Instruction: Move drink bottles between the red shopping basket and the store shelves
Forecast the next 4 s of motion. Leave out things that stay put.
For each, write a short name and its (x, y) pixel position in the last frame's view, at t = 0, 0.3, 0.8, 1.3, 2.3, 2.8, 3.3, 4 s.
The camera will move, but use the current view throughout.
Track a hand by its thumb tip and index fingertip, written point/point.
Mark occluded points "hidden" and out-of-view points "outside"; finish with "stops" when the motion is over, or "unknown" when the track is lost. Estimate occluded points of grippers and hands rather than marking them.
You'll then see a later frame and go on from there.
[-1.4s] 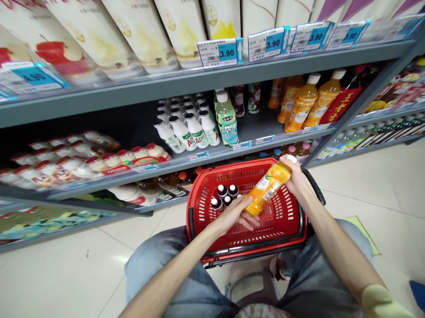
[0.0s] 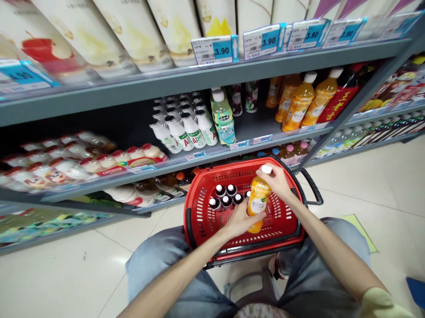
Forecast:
orange juice bottle with white cap: (258, 199) (247, 204) (260, 193) (254, 195) (247, 198) (270, 202) (257, 199) (257, 192)
orange juice bottle with white cap: (322, 100) (322, 100) (322, 100) (320, 107) hidden hidden (311, 100) (330, 87)
left hand: (266, 214)/(259, 203) (256, 215)/(252, 211) (272, 159)/(271, 161) (332, 98)/(339, 78) unknown
right hand: (257, 172)/(262, 175) (240, 200)/(248, 182) (260, 192)/(258, 174) (260, 197)/(255, 177) (254, 199)/(248, 183) (250, 203)/(245, 186) (253, 200)/(245, 180) (250, 191)/(256, 161)

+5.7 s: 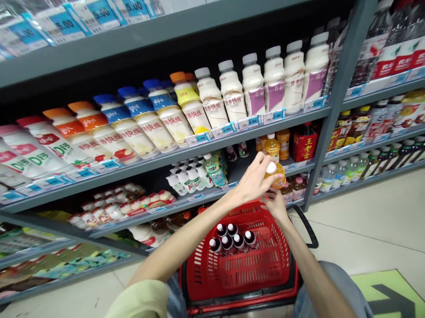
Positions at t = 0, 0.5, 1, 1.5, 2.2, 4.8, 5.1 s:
orange juice bottle with white cap: (276, 176) (295, 151) (291, 152) (287, 150) stops
left hand: (282, 174)/(277, 167) (306, 153)/(302, 146) (304, 151)/(299, 145) (295, 137)/(289, 135) (292, 132)/(288, 130) (281, 166)/(271, 151) (257, 182)/(259, 168)
right hand: (260, 196)/(264, 190) (253, 213)/(254, 209) unknown

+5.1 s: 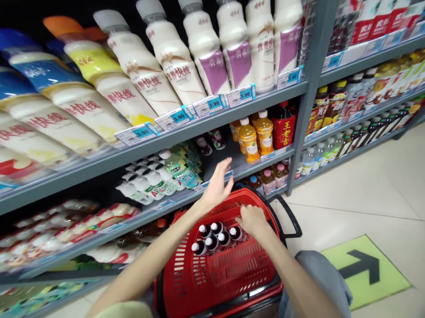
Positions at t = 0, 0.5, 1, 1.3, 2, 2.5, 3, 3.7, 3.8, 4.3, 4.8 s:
grape juice bottle with white label: (236, 234) (236, 234) (236, 234) (240, 235) (240, 248) (245, 262) (234, 268) (216, 250) (218, 245) (215, 240) (199, 224)
left hand: (233, 180)/(234, 163) (210, 252)/(217, 245) (182, 251)/(186, 237) (183, 258)/(188, 244) (188, 256)/(195, 243) (191, 258)/(198, 244) (191, 260)/(198, 243) (200, 283)/(210, 245) (204, 277)/(210, 240) (205, 260)/(206, 241) (199, 237)/(194, 224)
right hand: (237, 218)/(242, 212) (249, 229)/(251, 226) (241, 247)/(235, 233) (246, 247)/(239, 237) (253, 265)/(248, 263) (252, 270)/(248, 266) (235, 278)/(233, 273) (225, 246)/(228, 238) (227, 242)/(231, 234) (215, 231)/(221, 223) (194, 275)/(204, 241)

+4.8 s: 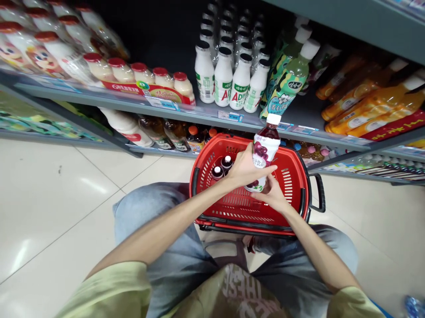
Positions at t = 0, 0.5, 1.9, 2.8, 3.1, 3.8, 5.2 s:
grape juice bottle with white label: (263, 155) (261, 156) (262, 158) (259, 160) (260, 168) (258, 167) (217, 166)
left hand: (275, 167)/(260, 152) (268, 148)/(262, 138) (265, 157)/(265, 138) (271, 156)/(265, 141) (271, 166)/(266, 145) (271, 166)/(268, 139) unknown
right hand: (252, 193)/(257, 171) (266, 195)/(259, 178) (266, 194)/(258, 174) (296, 314)/(278, 279) outside/(279, 288) outside/(269, 283) (227, 218)/(221, 194)

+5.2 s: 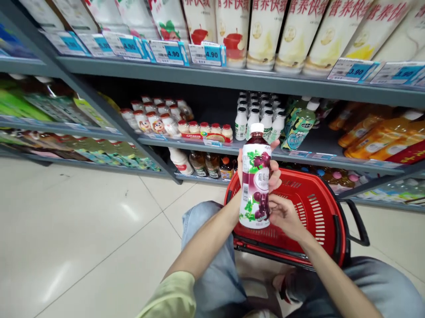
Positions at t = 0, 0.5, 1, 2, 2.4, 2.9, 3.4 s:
grape juice bottle with white label: (256, 180) (258, 180) (265, 177) (290, 182) (298, 183) (334, 175) (343, 128)
right hand: (266, 219)/(258, 203) (260, 221)/(261, 203) (268, 214)/(263, 197) (301, 181)/(300, 175) (304, 179)/(304, 178) (356, 177)/(363, 173) (361, 126)/(374, 121)

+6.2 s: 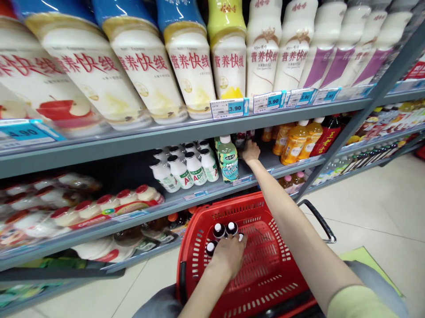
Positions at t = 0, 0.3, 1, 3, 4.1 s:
grape juice bottle with white label: hidden hidden hidden (259, 283) (270, 250)
left hand: (243, 257)/(246, 236) (247, 261)/(247, 241) (218, 242)/(223, 228) (219, 257)/(225, 240) (259, 310)/(268, 270)

